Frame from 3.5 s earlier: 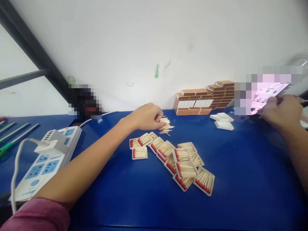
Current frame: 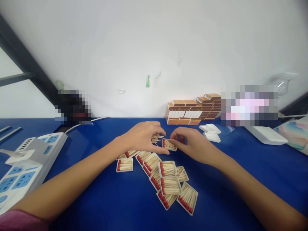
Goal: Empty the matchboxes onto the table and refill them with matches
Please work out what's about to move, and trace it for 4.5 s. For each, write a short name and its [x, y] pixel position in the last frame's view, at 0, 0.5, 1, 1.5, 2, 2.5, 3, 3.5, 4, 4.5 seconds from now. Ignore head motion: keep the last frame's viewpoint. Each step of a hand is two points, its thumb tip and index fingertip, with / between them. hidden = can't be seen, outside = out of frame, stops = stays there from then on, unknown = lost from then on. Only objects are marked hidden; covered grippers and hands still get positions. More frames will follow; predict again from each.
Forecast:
white matchbox tray: [169, 145] [166, 137] [163, 136] [157, 133] [155, 134] [155, 133] [172, 127] [180, 140] stops
white matchbox tray: [167, 168] [167, 168] [167, 168] [167, 168] [167, 168] [167, 168] [167, 168] [167, 168] [168, 163] [168, 151]
left hand: [170, 154]/[166, 138] [165, 142]/[163, 135] [162, 140]/[160, 132] [160, 151]/[167, 122] [156, 145]/[163, 121] [155, 145]/[162, 124] [156, 146]/[162, 124] [158, 146]/[162, 127] [163, 143]/[164, 134] [168, 139]/[168, 135]
right hand: [171, 140]/[173, 144] [169, 131]/[171, 140] [164, 130]/[170, 139] [158, 130]/[161, 134] [159, 132]/[160, 133] [161, 136]/[158, 132] [179, 127]/[179, 129] [175, 148]/[178, 148] [165, 171]/[175, 170] [164, 153]/[175, 160]

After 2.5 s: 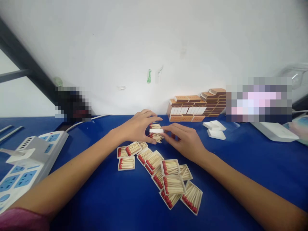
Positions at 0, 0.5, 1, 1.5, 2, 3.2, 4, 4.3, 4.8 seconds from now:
white matchbox tray: [156, 130] [175, 125] [184, 138] stops
white matchbox tray: [171, 167] [171, 167] [171, 167] [170, 162] [170, 149] [161, 128] [157, 124] [157, 125] [155, 126]
left hand: [157, 143]/[163, 122] [157, 144]/[164, 122] [159, 144]/[164, 124] [164, 141]/[166, 131] [170, 137]/[170, 133] [160, 142]/[165, 115] [156, 143]/[164, 117] [156, 142]/[164, 118] [157, 143]/[165, 119]
right hand: [163, 134]/[160, 130] [182, 124]/[182, 126] [178, 146]/[180, 146] [167, 170]/[178, 168] [166, 152]/[177, 158] [161, 125]/[169, 134] [164, 127]/[162, 124] [164, 129]/[161, 125] [167, 133]/[160, 129]

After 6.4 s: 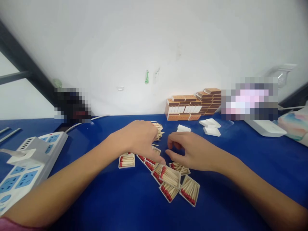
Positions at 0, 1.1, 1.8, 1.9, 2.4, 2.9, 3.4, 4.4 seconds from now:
white matchbox tray: [154, 153] [155, 136] [155, 125] [156, 124] [157, 124] [156, 124] [158, 123] [155, 123]
left hand: [164, 164]/[144, 147] [156, 143]/[152, 137] [151, 143]/[155, 117] [151, 142]/[155, 116] [147, 148]/[156, 118] [151, 144]/[155, 115] stops
right hand: [169, 152]/[175, 152] [157, 132]/[163, 142] [157, 120]/[159, 126] [157, 120]/[160, 125] [159, 120]/[160, 125] [159, 121]/[161, 125] [160, 120]/[162, 124] [160, 125]/[157, 122]

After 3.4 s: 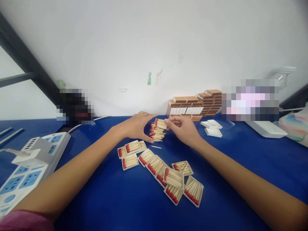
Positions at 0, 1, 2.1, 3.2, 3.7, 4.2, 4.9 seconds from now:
white matchbox tray: [161, 124] [157, 123] [193, 119] [192, 126] stops
white matchbox tray: [183, 169] [183, 169] [183, 169] [169, 141] [161, 136] [158, 135] [158, 133]
left hand: [154, 142]/[159, 116] [156, 144]/[158, 116] [157, 144]/[159, 119] [164, 149]/[158, 143] [159, 143]/[155, 136] [155, 150]/[172, 116] [157, 149]/[171, 116]
right hand: [163, 121]/[165, 125] [162, 126]/[160, 123] [196, 120]/[207, 127] [170, 148]/[170, 142] [163, 133]/[166, 139] [162, 133]/[164, 137] [163, 136]/[164, 136]

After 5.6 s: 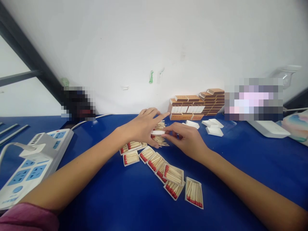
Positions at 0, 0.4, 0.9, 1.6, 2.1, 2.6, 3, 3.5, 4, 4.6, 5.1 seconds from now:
white matchbox tray: [158, 132] [170, 120] [177, 119] [188, 130] stops
white matchbox tray: [174, 174] [174, 174] [174, 174] [174, 174] [174, 174] [174, 174] [174, 174] [177, 177] [167, 141] [160, 130] [160, 128]
single matchstick: [157, 145] [157, 145] [157, 145] [165, 133] [170, 124] hidden hidden hidden hidden hidden hidden
left hand: [159, 146]/[170, 115] [151, 140]/[148, 137] [146, 145]/[147, 145] [156, 141]/[156, 143] [170, 128]/[167, 127] [166, 161]/[164, 150] [175, 183]/[170, 164] [172, 187]/[170, 171] [162, 147]/[160, 140] [157, 145]/[172, 114] [157, 147]/[170, 115]
right hand: [164, 135]/[163, 133] [175, 124]/[175, 122] [180, 119]/[182, 120] [185, 119]/[188, 124] [164, 132]/[166, 138] [169, 134]/[172, 138] [175, 129]/[179, 133] [175, 129]/[179, 133] [169, 129]/[173, 143] [162, 126]/[164, 130] [163, 129]/[164, 130]

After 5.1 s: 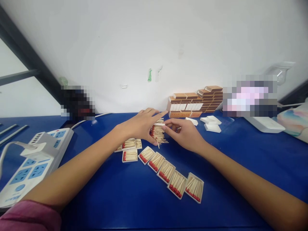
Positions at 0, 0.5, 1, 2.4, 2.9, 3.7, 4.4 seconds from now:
white matchbox tray: [159, 125] [159, 126] [173, 123] [184, 123] stops
left hand: [157, 144]/[169, 112] [158, 145]/[170, 112] [157, 144]/[168, 111] [157, 136]/[165, 123] [155, 140]/[166, 124] [157, 142]/[167, 121] [158, 137]/[165, 122]
right hand: [163, 127]/[163, 128] [165, 129]/[161, 127] [180, 123]/[180, 125] [161, 141]/[164, 143] [162, 140]/[160, 140] [167, 136]/[162, 135] [163, 143]/[164, 145]

